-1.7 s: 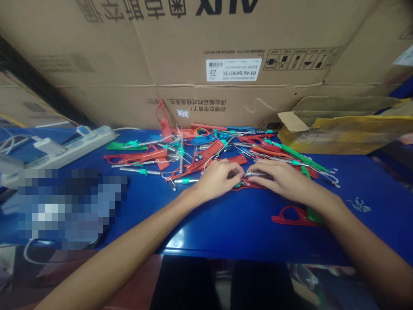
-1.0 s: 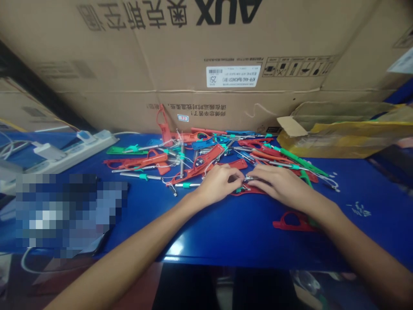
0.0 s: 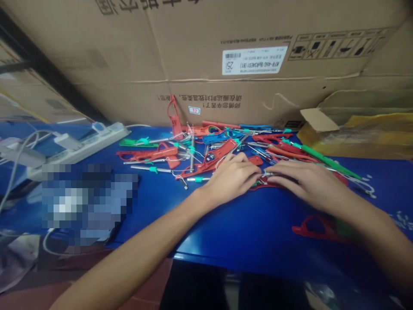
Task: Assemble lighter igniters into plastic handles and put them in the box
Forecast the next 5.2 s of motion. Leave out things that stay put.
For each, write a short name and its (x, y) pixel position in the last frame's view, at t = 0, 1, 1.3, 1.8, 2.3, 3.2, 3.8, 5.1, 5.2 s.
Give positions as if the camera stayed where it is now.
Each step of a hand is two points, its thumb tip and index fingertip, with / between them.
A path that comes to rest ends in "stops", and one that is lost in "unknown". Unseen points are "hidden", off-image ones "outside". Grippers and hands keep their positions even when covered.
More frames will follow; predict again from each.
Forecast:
small silver metal igniter part: (268, 175) (269, 178) (268, 178) (268, 179) (269, 179) (271, 179) (272, 181) stops
left hand: (261, 176)/(261, 176) (261, 178)/(261, 179) (261, 182)/(261, 179) (261, 183)/(260, 181) (259, 196)/(258, 173) (249, 189)/(245, 181) stops
right hand: (271, 178)/(263, 174) (268, 182)/(259, 181) (267, 181)/(257, 180) (266, 183)/(258, 183) (266, 182)/(263, 178) (269, 182)/(268, 181) (270, 183)/(269, 183) stops

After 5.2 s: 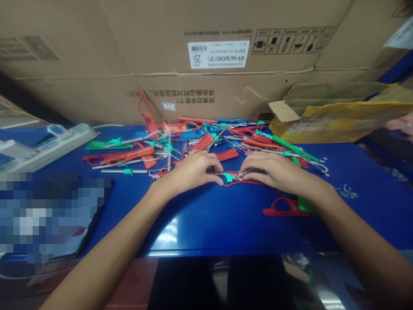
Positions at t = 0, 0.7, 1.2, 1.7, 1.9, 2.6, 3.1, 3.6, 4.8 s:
right hand: (243, 176)/(242, 176) (242, 177)/(241, 179) (243, 178)/(241, 178) (242, 179)/(240, 180) (243, 178)/(240, 182) (247, 170)/(242, 173) (251, 170)/(240, 174) (246, 172)/(239, 173) (236, 172)/(231, 169)

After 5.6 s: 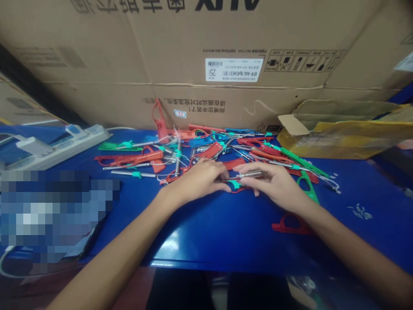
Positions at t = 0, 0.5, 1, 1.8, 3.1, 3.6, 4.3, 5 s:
left hand: (233, 193)/(228, 183) (233, 191)/(228, 181) (233, 192)/(227, 182) (232, 192)/(228, 183) (244, 195)/(245, 181) (241, 188)/(241, 180) (242, 188)/(240, 181) (241, 188)/(242, 177)
right hand: (241, 180)/(237, 174) (242, 176)/(239, 172) (248, 177)/(242, 177) (250, 183)/(244, 182) (249, 178)/(246, 176) (247, 180)/(244, 177) (249, 181)/(244, 180) (249, 180)/(240, 179)

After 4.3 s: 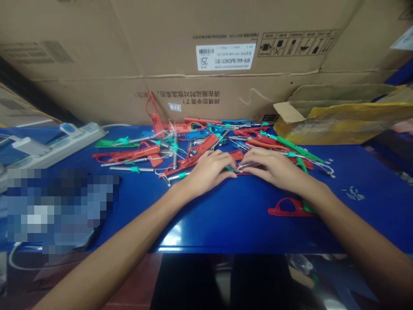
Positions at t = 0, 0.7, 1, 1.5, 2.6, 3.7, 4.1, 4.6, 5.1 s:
red handle half with metal tube and green trigger: (239, 171) (240, 171) (241, 171) (241, 171) (239, 173) (230, 172) (229, 172) (225, 173) (230, 176)
left hand: (238, 177)/(236, 171) (238, 178)/(238, 167) (238, 178)/(239, 170) (238, 177)/(238, 172) (229, 181)/(229, 169) (219, 171)/(219, 172) (220, 171)/(218, 173) (220, 177)/(216, 173) (222, 176)/(215, 177)
right hand: (245, 170)/(240, 169) (245, 169)/(237, 169) (247, 169)/(239, 167) (247, 170)/(242, 170) (240, 178)/(230, 171) (231, 176)/(225, 172) (230, 177)/(222, 172) (227, 174)/(223, 172) (227, 173)/(225, 176)

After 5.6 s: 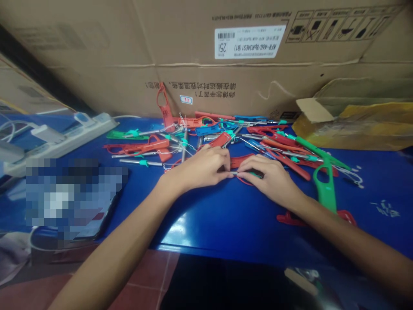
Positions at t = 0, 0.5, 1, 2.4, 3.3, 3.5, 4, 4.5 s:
red handle half with metal tube and green trigger: (243, 177) (239, 177) (241, 175) (247, 195) (248, 189) (251, 196) stops
red handle cover half: (240, 161) (240, 161) (240, 161) (240, 159) (269, 184) (257, 190) stops
left hand: (234, 176)/(227, 176) (231, 178)/(226, 175) (233, 176)/(233, 170) (213, 194)/(217, 194) (218, 188)/(223, 187) (221, 191)/(224, 190) (222, 193)/(225, 187) (221, 192)/(226, 187)
right hand: (239, 174)/(238, 177) (243, 179)/(232, 178) (245, 182)/(236, 177) (253, 166)/(243, 160) (279, 201)/(277, 184) (273, 199)/(265, 183) (266, 199)/(257, 185) (268, 198)/(257, 182)

